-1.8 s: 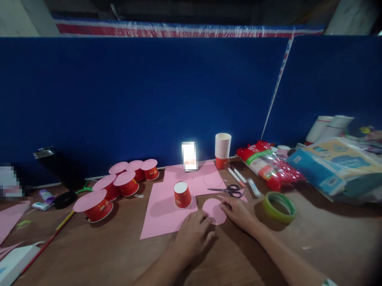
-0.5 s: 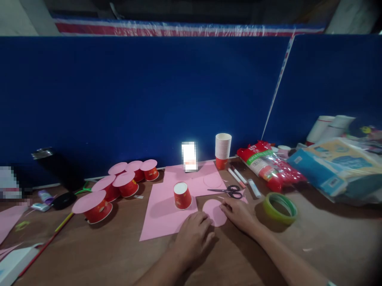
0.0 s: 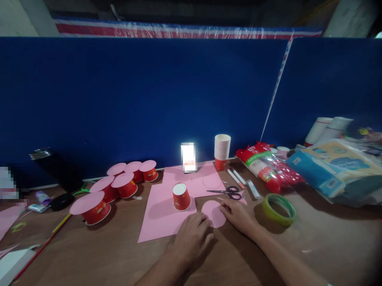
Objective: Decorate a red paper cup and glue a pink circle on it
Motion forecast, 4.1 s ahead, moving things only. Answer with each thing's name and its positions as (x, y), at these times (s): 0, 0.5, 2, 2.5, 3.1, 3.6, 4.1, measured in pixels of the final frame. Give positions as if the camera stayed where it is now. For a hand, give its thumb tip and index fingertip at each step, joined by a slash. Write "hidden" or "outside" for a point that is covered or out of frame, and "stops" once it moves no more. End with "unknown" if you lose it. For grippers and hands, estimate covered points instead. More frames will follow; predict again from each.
left hand: (211, 235)/(214, 228) (211, 236)/(214, 228) (213, 241)/(211, 224) (206, 227)/(208, 221) (192, 215)/(199, 219) unknown
right hand: (222, 206)/(222, 211) (221, 206)/(222, 211) (231, 196)/(231, 204) (228, 205)/(229, 214) (223, 208)/(224, 217) unknown

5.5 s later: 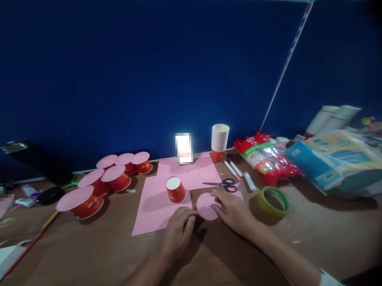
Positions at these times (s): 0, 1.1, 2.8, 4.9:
white and blue glue stick: (249, 181) (245, 175) (204, 225) (193, 216)
clear glue stick cap: (253, 188) hidden (210, 220) (242, 187)
left hand: (193, 216)/(200, 216) (204, 233)/(209, 224) (205, 228)/(199, 229) (196, 221)/(198, 209)
right hand: (215, 205)/(209, 196) (241, 182)/(241, 180) (202, 221)/(204, 222) (216, 225)/(208, 217)

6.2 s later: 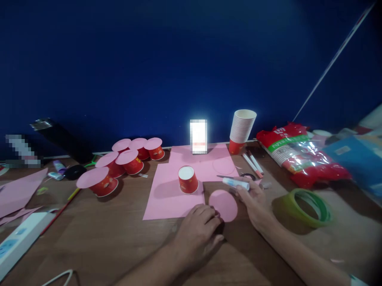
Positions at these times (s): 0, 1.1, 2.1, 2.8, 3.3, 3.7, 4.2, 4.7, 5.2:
white and blue glue stick: (236, 184) (235, 186) (212, 218) (210, 216) (211, 216) (210, 214) (209, 212) (208, 216) (208, 216)
left hand: (222, 236)/(224, 223) (217, 227)/(216, 213) (210, 217)/(218, 215) (216, 222)/(217, 217) (214, 222)/(216, 216) (215, 219)/(216, 217) (215, 214)/(215, 217) (217, 219)/(206, 222) (215, 217)/(203, 221)
right hand: (237, 184)/(234, 180) (239, 182)/(235, 186) (223, 232)/(212, 216) (215, 228)/(207, 218) (214, 228)/(207, 223) (212, 227)/(210, 232) (211, 226)/(212, 234) (210, 229)/(208, 236) (210, 229)/(205, 231)

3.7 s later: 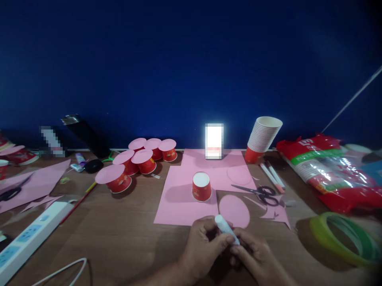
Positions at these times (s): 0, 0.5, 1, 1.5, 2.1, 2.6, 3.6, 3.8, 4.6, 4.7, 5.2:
white and blue glue stick: (226, 229) (226, 227) (225, 230) (224, 230) (223, 229) (223, 229) (224, 230) (224, 230) (229, 223) (236, 214) (250, 204)
left hand: (234, 236)/(233, 233) (234, 231)/(233, 233) (236, 237)/(221, 237) (232, 233)/(219, 234) (233, 231)/(222, 233) (233, 231)/(222, 235) (234, 231)/(223, 235) (235, 232)/(224, 235) (233, 236)/(226, 225) (226, 228)/(225, 222) (227, 232)/(234, 228)
right hand: (229, 243)/(225, 248) (228, 242)/(227, 251) (228, 246)/(224, 253) (227, 247)/(220, 246) (225, 244)/(227, 260) (226, 243)/(227, 261) (227, 244)/(228, 265) (226, 244)/(228, 263) (233, 231)/(226, 243) (240, 222)/(231, 229) (252, 206)/(249, 200)

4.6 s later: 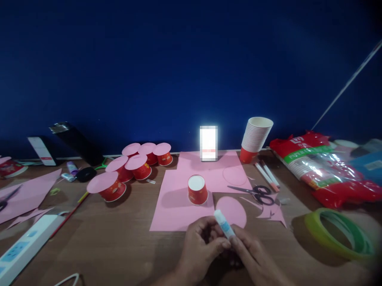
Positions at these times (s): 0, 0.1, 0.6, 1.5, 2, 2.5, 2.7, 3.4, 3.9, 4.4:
white and blue glue stick: (225, 226) (232, 217) (246, 205) (243, 218) (243, 223) (248, 217) (243, 218) stops
left hand: (230, 239)/(222, 228) (223, 231)/(221, 225) (224, 235)/(231, 230) (220, 233)/(227, 225) (221, 233)/(226, 227) (221, 233)/(226, 226) (221, 234)/(225, 226) (222, 233)/(227, 224) stops
right hand: (229, 234)/(223, 247) (236, 224)/(227, 232) (247, 207)/(245, 201) (244, 220)/(238, 219) (243, 224)/(238, 224) (245, 210)/(245, 224) (241, 216)/(239, 222) (238, 219)/(240, 227) (240, 212)/(241, 220) (239, 215)/(241, 223)

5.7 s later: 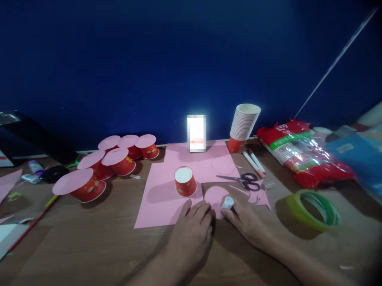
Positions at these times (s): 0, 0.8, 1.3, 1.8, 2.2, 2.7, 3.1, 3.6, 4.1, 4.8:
white and blue glue stick: (227, 205) (228, 204) (229, 204) (228, 204) (226, 206) (227, 206) (245, 190) (251, 173) (250, 173) (261, 172)
right hand: (224, 206)/(225, 210) (225, 205)/(227, 210) (226, 204)/(226, 208) (225, 205)/(225, 208) (223, 208)/(223, 210) (224, 208)/(225, 211) (243, 189)/(240, 188) (253, 177)/(249, 168) (254, 180)/(252, 166) (232, 197)/(227, 194)

